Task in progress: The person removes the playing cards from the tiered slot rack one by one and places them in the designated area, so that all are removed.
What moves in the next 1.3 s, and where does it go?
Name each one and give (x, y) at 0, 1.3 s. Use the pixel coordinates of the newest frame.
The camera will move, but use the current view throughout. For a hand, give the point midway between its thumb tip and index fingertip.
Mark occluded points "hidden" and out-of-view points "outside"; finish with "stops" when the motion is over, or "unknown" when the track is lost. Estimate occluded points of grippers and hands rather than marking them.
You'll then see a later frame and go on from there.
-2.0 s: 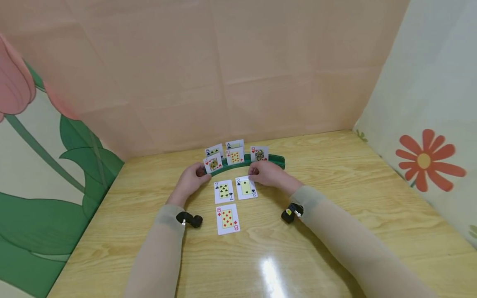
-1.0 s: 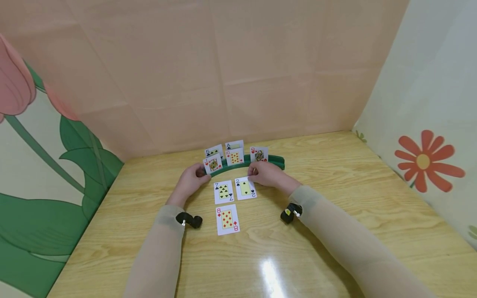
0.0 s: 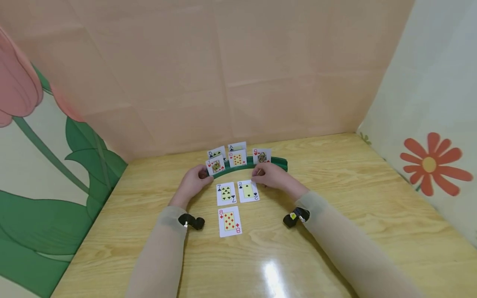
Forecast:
right hand: (261, 178) (278, 146)

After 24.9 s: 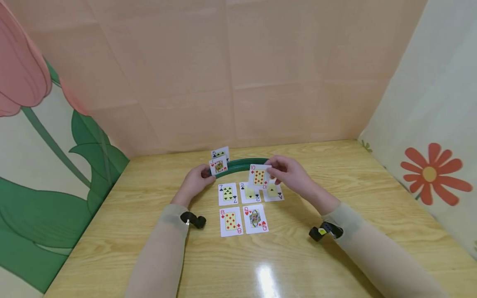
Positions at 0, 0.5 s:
ten of diamonds playing card: (259, 177) (267, 184)
right hand: (275, 168) (284, 175)

